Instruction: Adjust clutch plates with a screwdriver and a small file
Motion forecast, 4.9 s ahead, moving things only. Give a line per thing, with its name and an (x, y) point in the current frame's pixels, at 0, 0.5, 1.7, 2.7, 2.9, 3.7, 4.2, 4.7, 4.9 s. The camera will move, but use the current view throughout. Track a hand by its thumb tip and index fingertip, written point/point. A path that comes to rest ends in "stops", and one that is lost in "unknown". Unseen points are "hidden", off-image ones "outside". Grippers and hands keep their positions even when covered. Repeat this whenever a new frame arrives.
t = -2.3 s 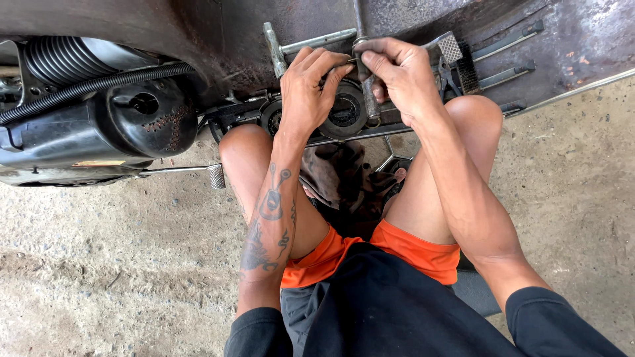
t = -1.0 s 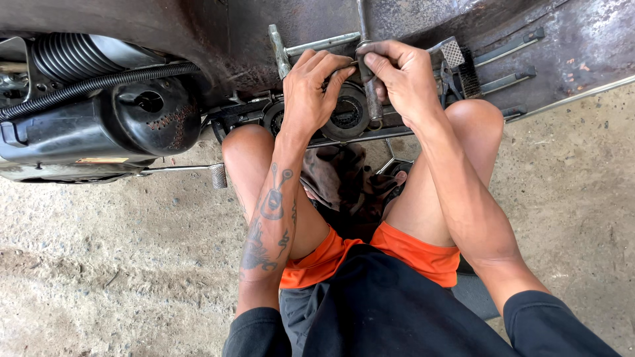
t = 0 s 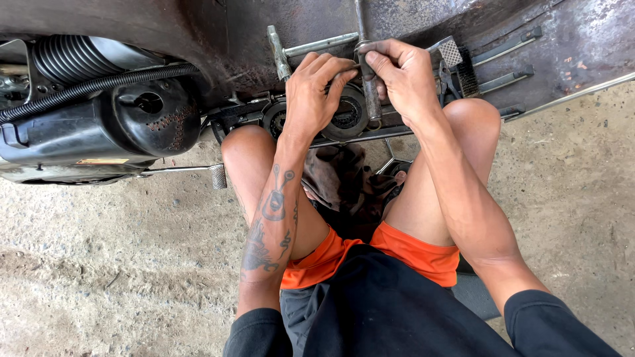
ring-shaped clutch plate: (351, 67) (351, 67) (350, 68) (341, 70) (346, 74) (347, 84) (347, 88) stops
left hand: (353, 70)/(349, 67) (352, 69)/(350, 67) (352, 70)/(349, 67) (316, 49)/(322, 57) (319, 50)/(325, 54) (331, 52)/(348, 70) (355, 70)/(355, 67) (351, 70)/(351, 69) (349, 68)/(349, 68)
right hand: (366, 54)/(359, 52) (365, 54)/(358, 53) (365, 53)/(358, 53) (358, 67)/(350, 69) (364, 66)/(355, 69) (361, 70)/(356, 75) (369, 50)/(368, 51) (364, 56)/(362, 54) (364, 59)/(358, 54)

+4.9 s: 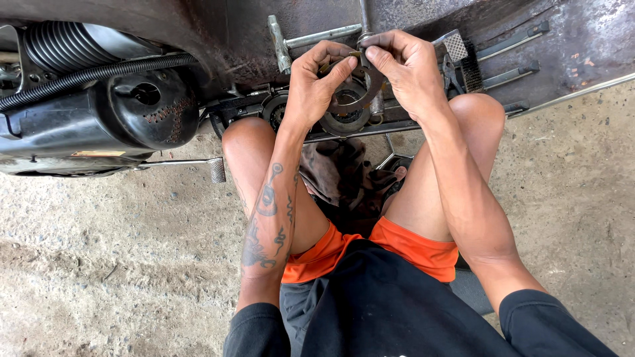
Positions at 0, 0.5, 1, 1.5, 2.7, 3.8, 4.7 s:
right hand: (369, 51)/(363, 45) (369, 47)/(369, 46) (370, 46)/(371, 45) (368, 53)/(365, 47) (369, 48)/(371, 46) (369, 47)/(364, 46) (361, 64)/(355, 45)

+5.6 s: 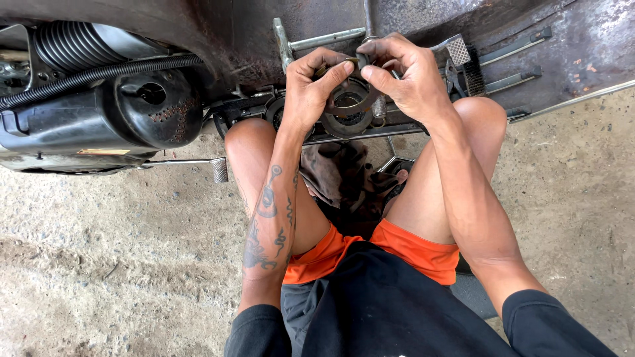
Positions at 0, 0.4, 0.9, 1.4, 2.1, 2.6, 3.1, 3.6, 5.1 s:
ring-shaped clutch plate: (347, 85) (347, 85) (350, 71) (349, 70) (345, 74) (359, 87) (345, 86) stops
small dark file: (362, 60) (365, 57) (385, 34) (384, 32) (365, 45) (382, 36) (365, 58) (366, 61) (362, 66)
left hand: (350, 63)/(350, 69) (351, 63)/(352, 68) (322, 48)/(339, 46) (352, 65)/(345, 21) (344, 53)/(331, 51) (349, 62)/(351, 56) (348, 64)/(348, 69) stops
right hand: (366, 67)/(358, 49) (366, 67)/(359, 49) (384, 43)/(383, 26) (380, 43)/(383, 24) (361, 60)/(366, 32) (377, 51)/(382, 23) (367, 69)/(362, 50) (367, 72)/(361, 55) (364, 73)/(359, 57)

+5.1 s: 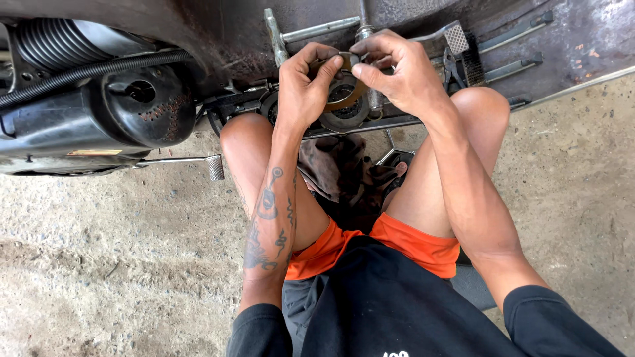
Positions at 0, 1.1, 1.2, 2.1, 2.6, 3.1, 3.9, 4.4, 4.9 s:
ring-shaped clutch plate: (337, 80) (338, 85) (337, 87) (341, 86) (339, 86) (344, 86) (346, 69) stops
small dark file: (354, 60) (353, 58) (352, 61) (355, 58) (355, 60) (359, 56) (362, 40) stops
left hand: (339, 59)/(341, 61) (338, 62)/(340, 66) (336, 62)/(338, 67) (340, 62)/(340, 68) (339, 61)/(341, 67) (344, 60)/(345, 66) (347, 46)/(348, 53) stops
right hand: (356, 66)/(351, 50) (355, 67)/(349, 53) (353, 68)/(347, 55) (357, 67)/(350, 53) (357, 68)/(351, 52) (360, 63)/(353, 50) (364, 49)/(358, 35) stops

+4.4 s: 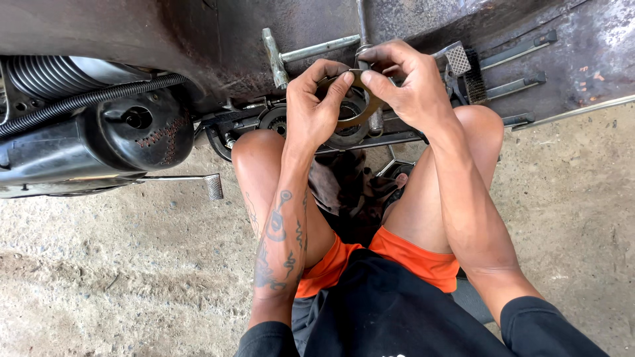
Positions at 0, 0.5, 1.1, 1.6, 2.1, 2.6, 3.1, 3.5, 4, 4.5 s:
small dark file: (364, 66) (363, 67) (360, 67) (360, 70) (357, 73) (354, 75) (361, 58) (367, 52) (360, 66) (361, 75)
left hand: (348, 73)/(349, 81) (348, 76)/(350, 82) (344, 75)/(345, 83) (345, 78)/(346, 85) (340, 76)/(342, 83) (338, 77)/(340, 83) (333, 73)/(334, 77) (337, 75)/(326, 76) (338, 76)/(339, 82) (342, 84)/(343, 87)
right hand: (366, 75)/(359, 58) (367, 76)/(359, 60) (360, 74)/(354, 61) (364, 79)/(357, 65) (358, 80)/(353, 67) (356, 81)/(350, 66) (363, 66)/(359, 51) (369, 58)/(365, 47) (360, 77)/(356, 59) (364, 83)/(357, 64)

